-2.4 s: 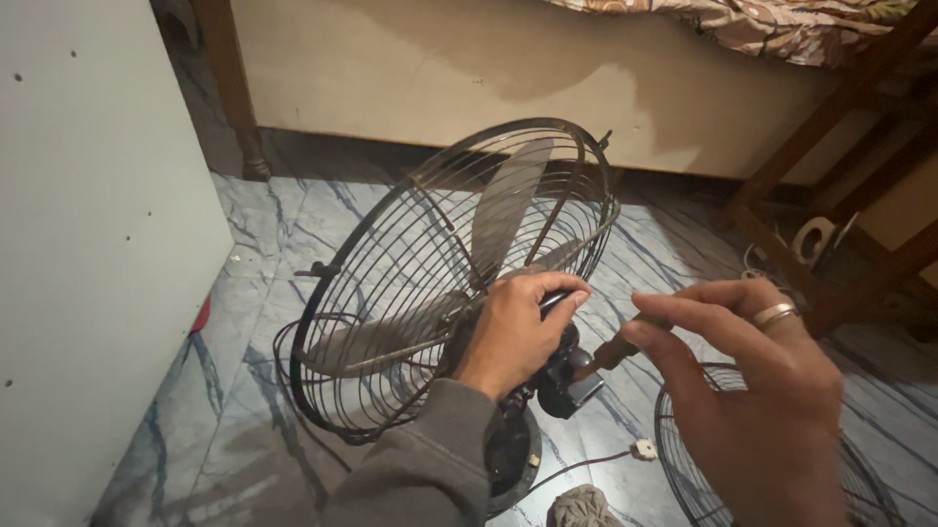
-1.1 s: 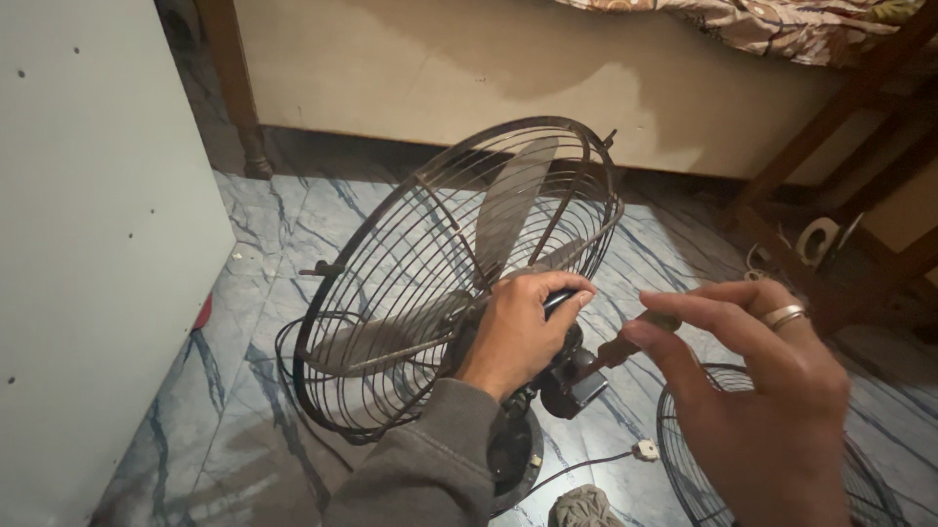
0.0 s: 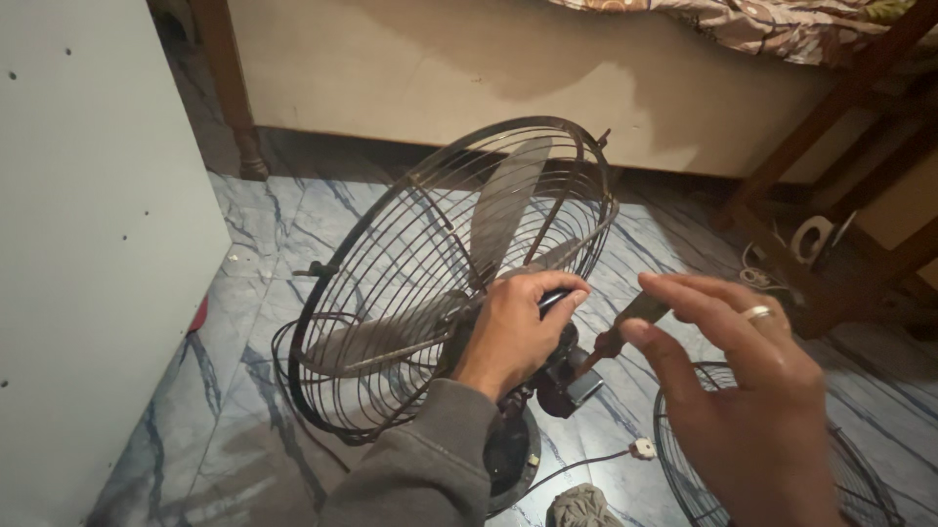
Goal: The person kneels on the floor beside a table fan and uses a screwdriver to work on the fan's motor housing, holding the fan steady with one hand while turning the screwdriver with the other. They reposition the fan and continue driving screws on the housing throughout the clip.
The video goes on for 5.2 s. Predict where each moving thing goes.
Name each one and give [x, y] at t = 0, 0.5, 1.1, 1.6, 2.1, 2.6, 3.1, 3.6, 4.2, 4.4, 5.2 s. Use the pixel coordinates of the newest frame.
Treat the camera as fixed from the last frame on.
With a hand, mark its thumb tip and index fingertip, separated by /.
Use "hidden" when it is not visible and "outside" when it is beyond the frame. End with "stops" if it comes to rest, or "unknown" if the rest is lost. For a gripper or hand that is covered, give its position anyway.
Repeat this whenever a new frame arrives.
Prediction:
right hand: [634, 332]/[646, 284] [656, 324]/[655, 278] [659, 320]/[660, 276] [642, 323]/[645, 293] [628, 324]/[651, 289] [638, 325]/[647, 278] [639, 330]/[647, 287] [633, 334]/[648, 296] [628, 327]/[646, 291] [642, 322]/[648, 290] [652, 331]/[651, 285]

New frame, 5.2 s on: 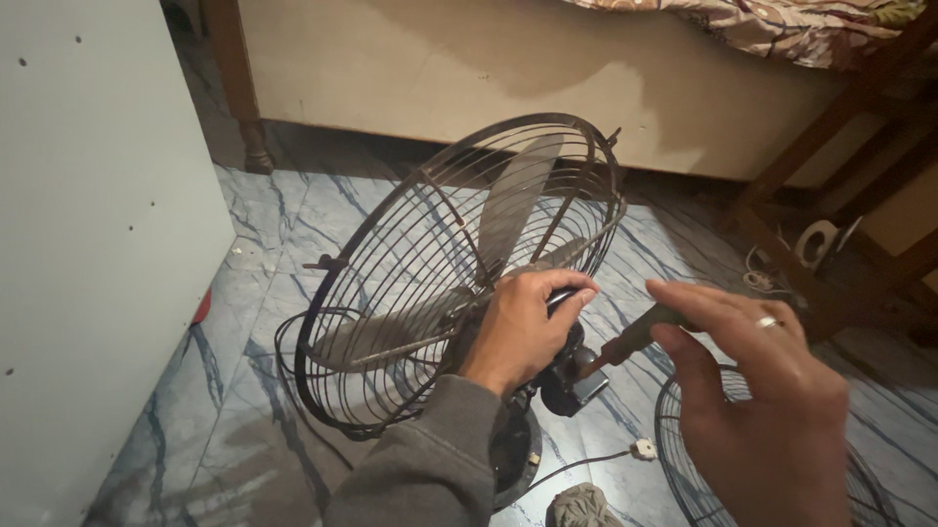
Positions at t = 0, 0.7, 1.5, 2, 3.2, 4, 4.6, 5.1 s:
green-handled screwdriver: [623, 343] [620, 339] [617, 331] [625, 335] [601, 334] [607, 323] stops
right hand: [660, 331]/[660, 285] [650, 325]/[647, 278] [623, 336]/[647, 282] [642, 323]/[660, 290] [600, 308]/[629, 280] [634, 298]/[629, 247] [630, 306]/[630, 252] [623, 304]/[634, 257]

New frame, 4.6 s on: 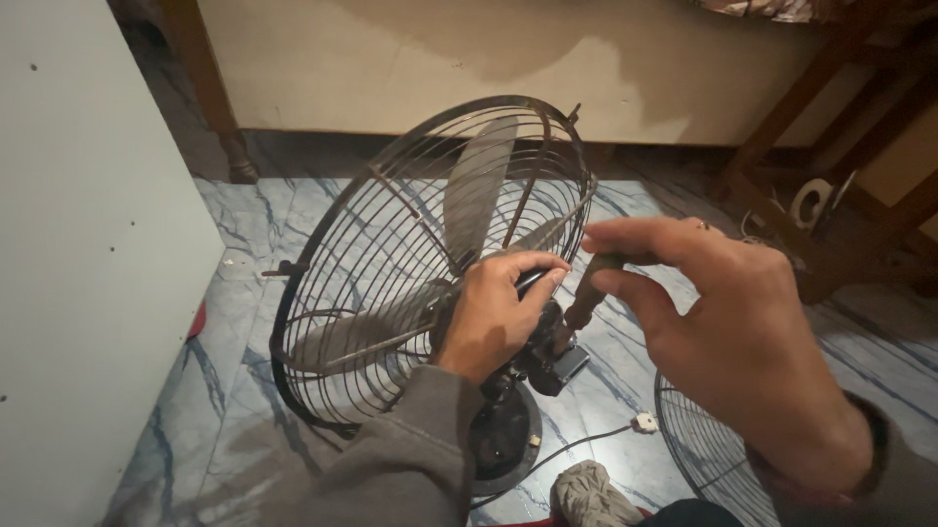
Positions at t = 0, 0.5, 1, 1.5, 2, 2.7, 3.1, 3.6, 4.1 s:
right hand: [601, 281]/[596, 227] [595, 280]/[601, 232] [586, 282]/[599, 245] [586, 290]/[588, 243] [607, 286]/[594, 243] [589, 293]/[597, 244] [609, 286]/[598, 239] [609, 285]/[613, 240] [602, 287]/[611, 251]

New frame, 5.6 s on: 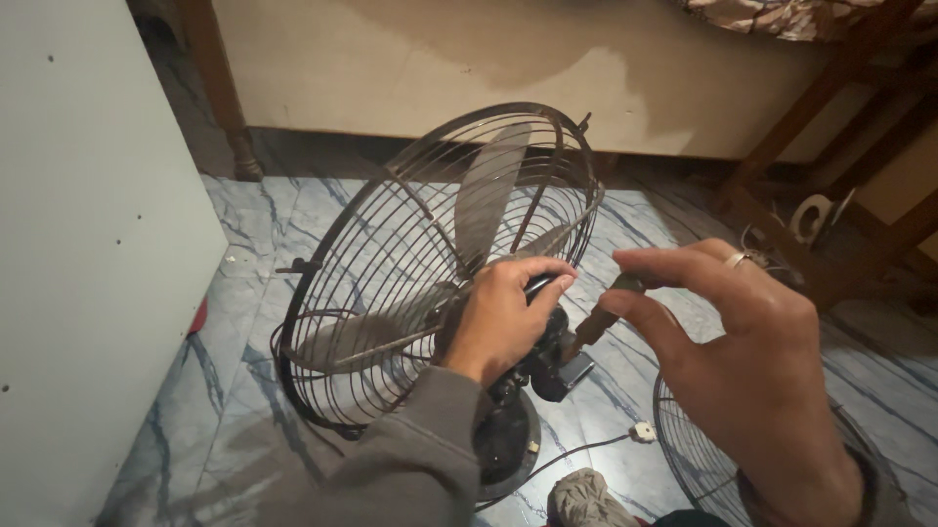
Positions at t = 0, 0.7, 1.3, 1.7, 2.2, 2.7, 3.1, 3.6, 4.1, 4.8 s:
black metal table fan: [456, 288] [457, 301] [462, 305] [462, 305] [462, 305] [462, 305] [462, 305] [462, 305] [455, 294] [478, 281]
green-handled screwdriver: [598, 319] [588, 311] [596, 307] [599, 307] [605, 303] [604, 301] [611, 294] [611, 294] [671, 373] [592, 414]
left hand: [570, 278]/[569, 270] [589, 271]/[614, 238] [606, 296]/[608, 241] [623, 283]/[623, 231] [632, 286]/[633, 229] [623, 279]/[618, 216] [626, 295]/[633, 222] [555, 307]/[560, 238] [516, 314]/[525, 253] [531, 295]/[532, 276]
right hand: [613, 304]/[626, 255] [598, 298]/[598, 262] [605, 290]/[608, 260] [622, 278]/[620, 252] [614, 285]/[620, 249] [626, 274]/[627, 238] [626, 276]/[631, 241] [627, 277]/[631, 235] [697, 305]/[674, 286] [532, 402]/[565, 366]

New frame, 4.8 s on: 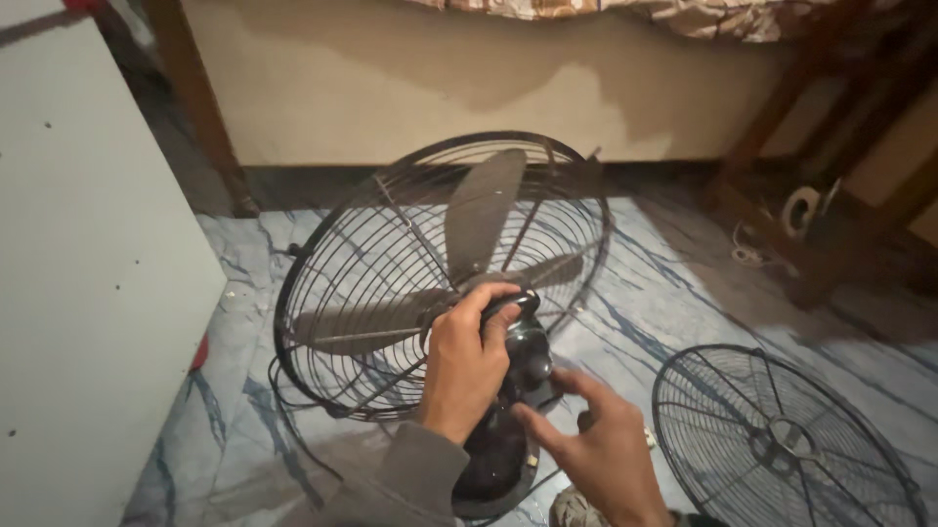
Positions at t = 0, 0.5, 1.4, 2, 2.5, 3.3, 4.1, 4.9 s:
black metal table fan: [454, 299] [443, 303] [437, 298] [446, 303] [462, 296] [454, 284] [465, 278] [459, 285]
green-handled screwdriver: [585, 422] [587, 293] hidden hidden hidden hidden [609, 395] [581, 384]
left hand: [512, 307]/[512, 289] [513, 276]/[502, 286] [510, 268]/[497, 279] [514, 249]/[506, 246] [492, 268]/[493, 260] [511, 271]/[499, 302] [471, 276]/[470, 298] [437, 294]/[429, 303]
right hand: [524, 414]/[556, 375] [534, 260]/[552, 207] [503, 227]/[537, 173] [502, 263]/[500, 257] [499, 278]/[509, 269] [536, 308]/[534, 288] [511, 316]/[516, 299] [477, 324]/[486, 305]

